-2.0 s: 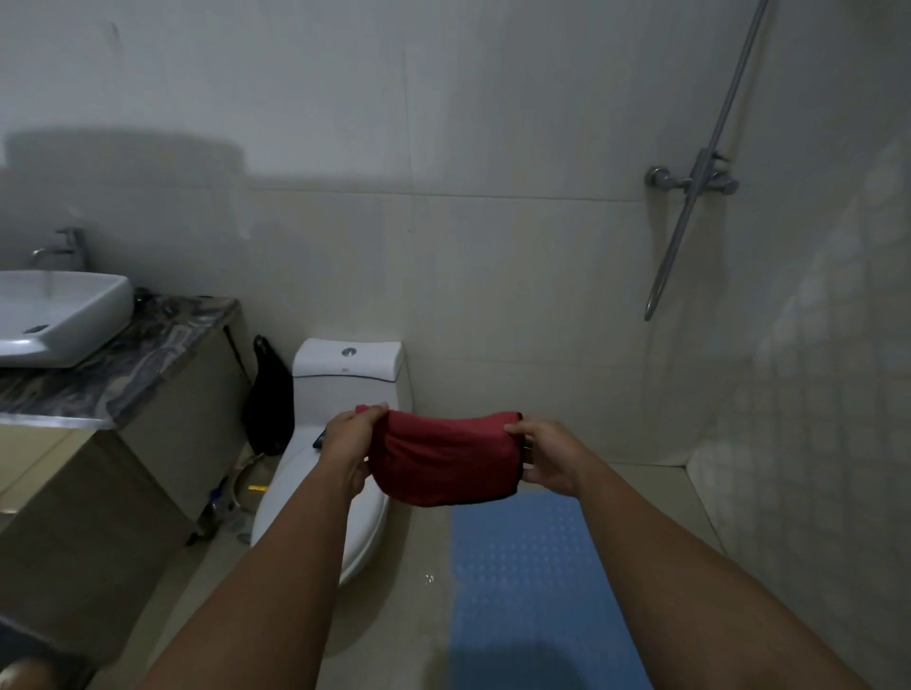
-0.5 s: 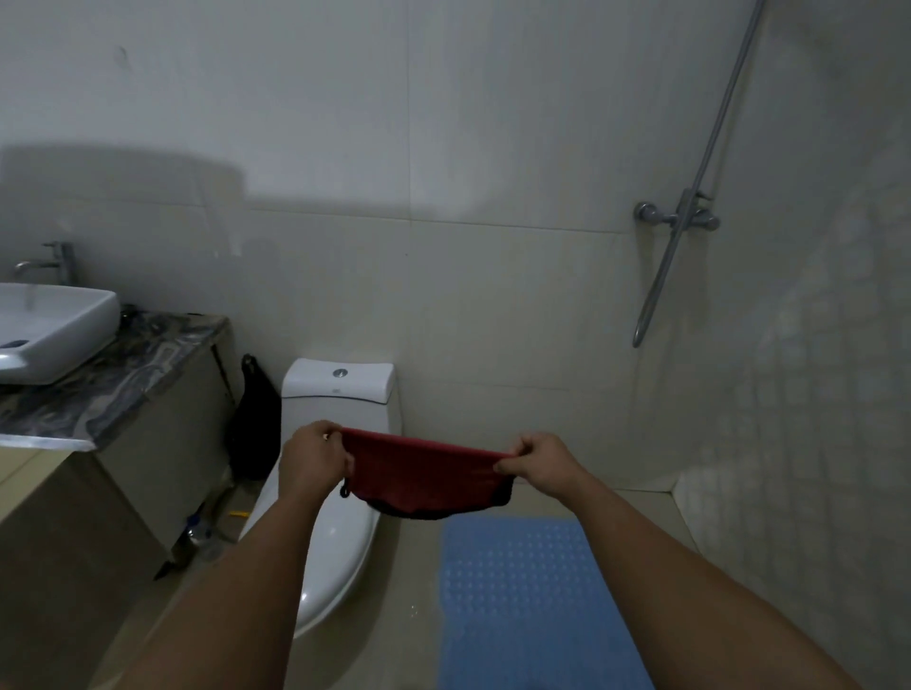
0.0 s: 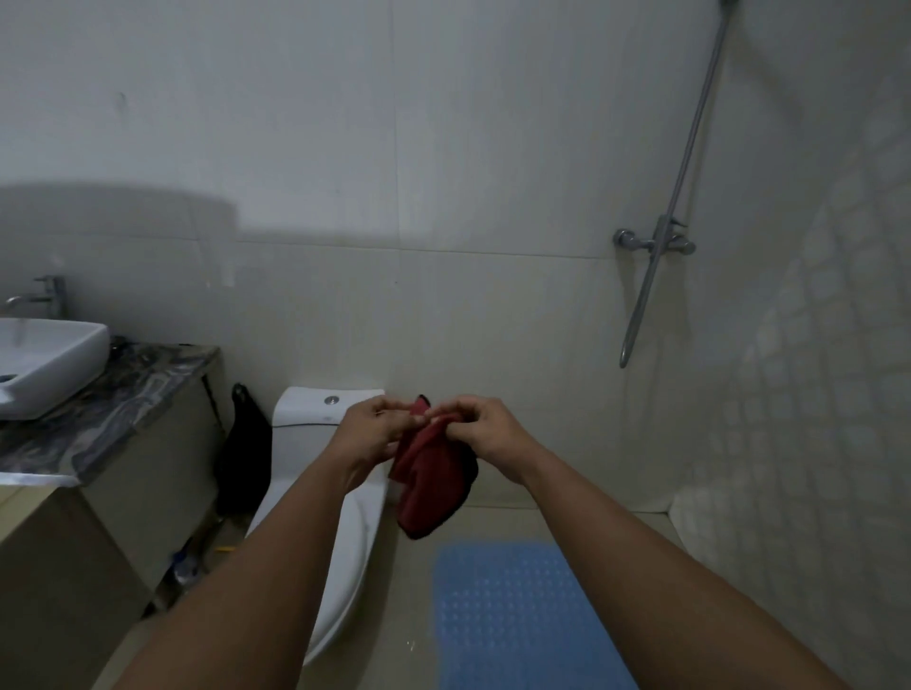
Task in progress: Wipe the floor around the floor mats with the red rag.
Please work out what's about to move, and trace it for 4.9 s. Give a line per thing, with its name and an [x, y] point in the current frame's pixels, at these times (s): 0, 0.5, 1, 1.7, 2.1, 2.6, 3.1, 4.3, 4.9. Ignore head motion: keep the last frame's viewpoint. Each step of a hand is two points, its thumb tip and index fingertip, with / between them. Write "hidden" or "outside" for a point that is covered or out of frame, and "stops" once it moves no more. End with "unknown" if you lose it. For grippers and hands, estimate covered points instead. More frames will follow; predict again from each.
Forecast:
red rag with black trim: [433, 472] [480, 467] [521, 455] [483, 585] [449, 684] [400, 620] [413, 647] outside [417, 618]
left hand: [422, 424]/[415, 408] [445, 426]/[445, 417] [490, 463]/[487, 462] [451, 584]/[450, 575] outside/[414, 681] outside outside outside outside
right hand: [449, 437]/[431, 423] [475, 426]/[476, 426] [518, 417]/[514, 418] [491, 579]/[505, 576] [452, 656]/[445, 670] [386, 636]/[384, 635] [417, 674]/[406, 661] outside [411, 639]/[406, 620]

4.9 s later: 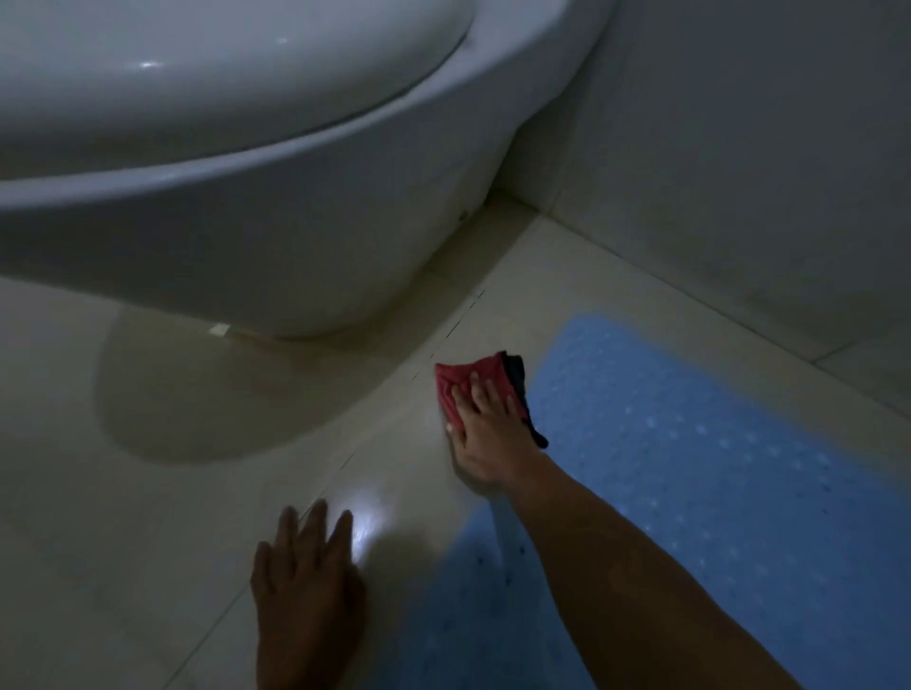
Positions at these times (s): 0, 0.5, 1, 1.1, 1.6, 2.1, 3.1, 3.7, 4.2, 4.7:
red rag with black trim: [481, 393] [518, 326] [512, 332] [531, 307] [580, 307] [550, 338] [603, 294] [746, 366] [751, 379] [765, 379]
left hand: [348, 580]/[341, 526] [474, 431]/[455, 397] [487, 439]/[457, 399] [489, 432]/[455, 396] [487, 433]/[457, 393] [488, 434]/[458, 393] [598, 432]/[577, 388] [614, 428]/[595, 380] [613, 435]/[587, 389] [738, 522]/[719, 470]
right hand: [452, 420]/[458, 383] [490, 344]/[497, 311] [491, 359]/[491, 329] [508, 326]/[511, 299] [555, 322]/[553, 312] [540, 369]/[532, 350] [584, 311]/[583, 297] [713, 368]/[712, 362] [716, 391]/[724, 370] [748, 385]/[743, 382]

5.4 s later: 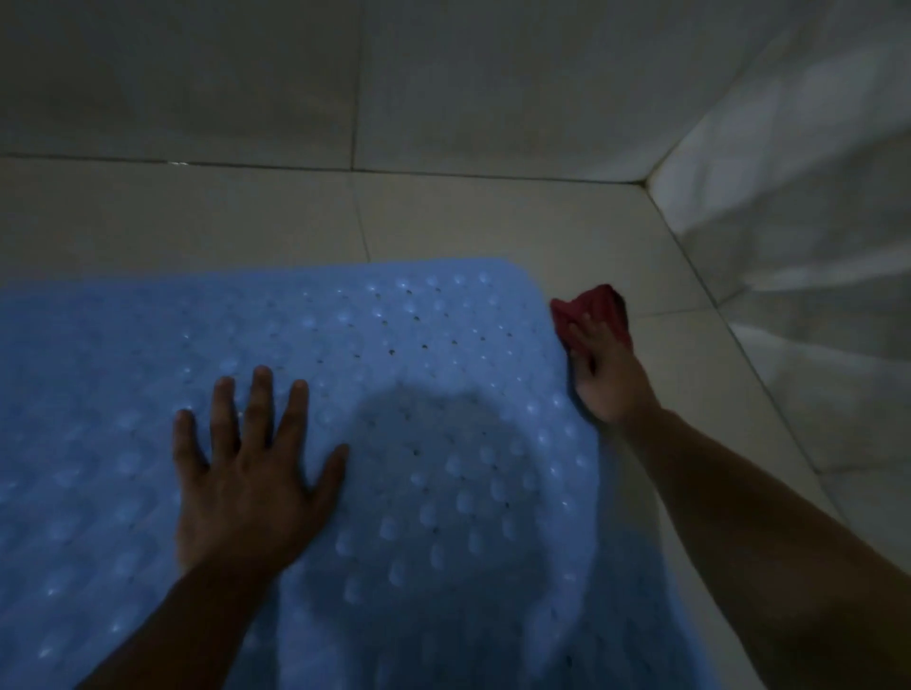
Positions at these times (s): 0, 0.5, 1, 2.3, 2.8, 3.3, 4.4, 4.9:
red rag with black trim: [594, 320] [659, 458] [751, 584] outside outside outside outside outside
left hand: [337, 451]/[291, 391] [381, 479]/[297, 381] outside outside unknown
right hand: [576, 352]/[560, 318] [642, 507]/[623, 460] [733, 632]/[704, 578] outside unknown

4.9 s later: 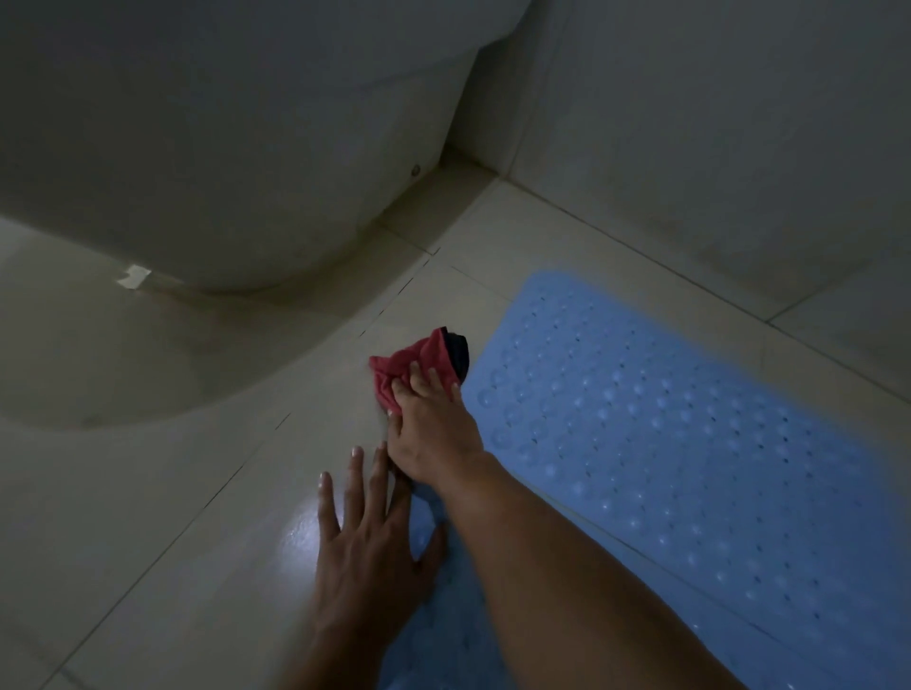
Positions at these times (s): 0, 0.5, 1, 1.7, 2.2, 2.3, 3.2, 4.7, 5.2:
red rag with black trim: [420, 367] [452, 332] [453, 337] [428, 362] [371, 466] [337, 518] hidden hidden hidden
left hand: [437, 531]/[395, 469] [440, 522]/[396, 466] [440, 522]/[396, 467] [430, 520]/[400, 454] [273, 591]/[270, 524] [271, 595]/[260, 525] unknown
right hand: [394, 407]/[397, 371] [445, 373]/[437, 345] [441, 382]/[437, 346] [404, 403]/[407, 370] [343, 535]/[344, 490] [308, 580]/[322, 538] unknown

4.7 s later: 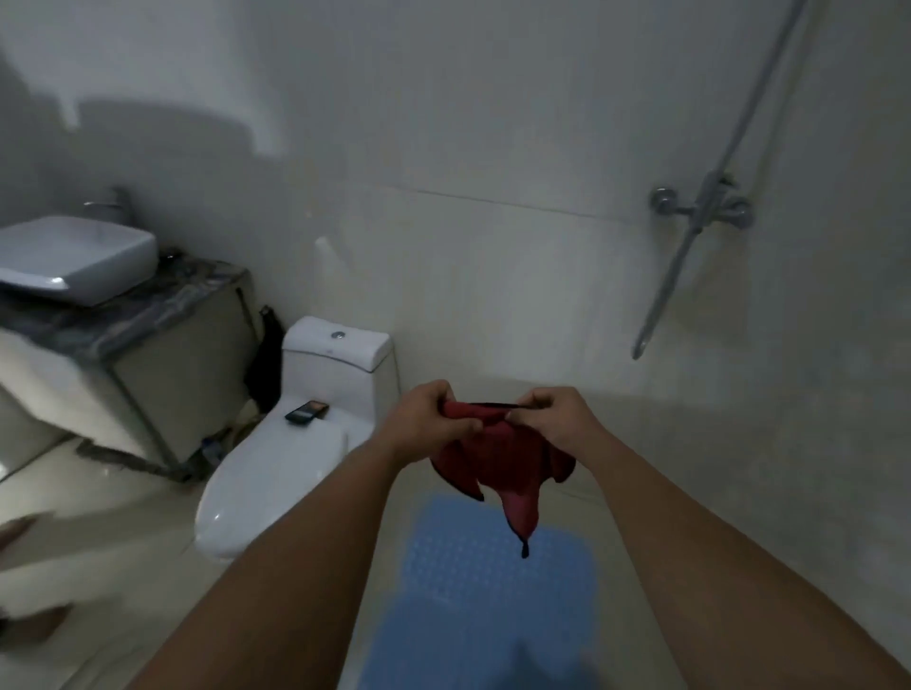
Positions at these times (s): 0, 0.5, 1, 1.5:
red rag with black trim: [503, 458] [226, 501] outside hidden
left hand: [475, 424]/[446, 421] [171, 465]/[181, 466] outside unknown
right hand: [508, 416]/[511, 418] [226, 441]/[226, 451] outside unknown

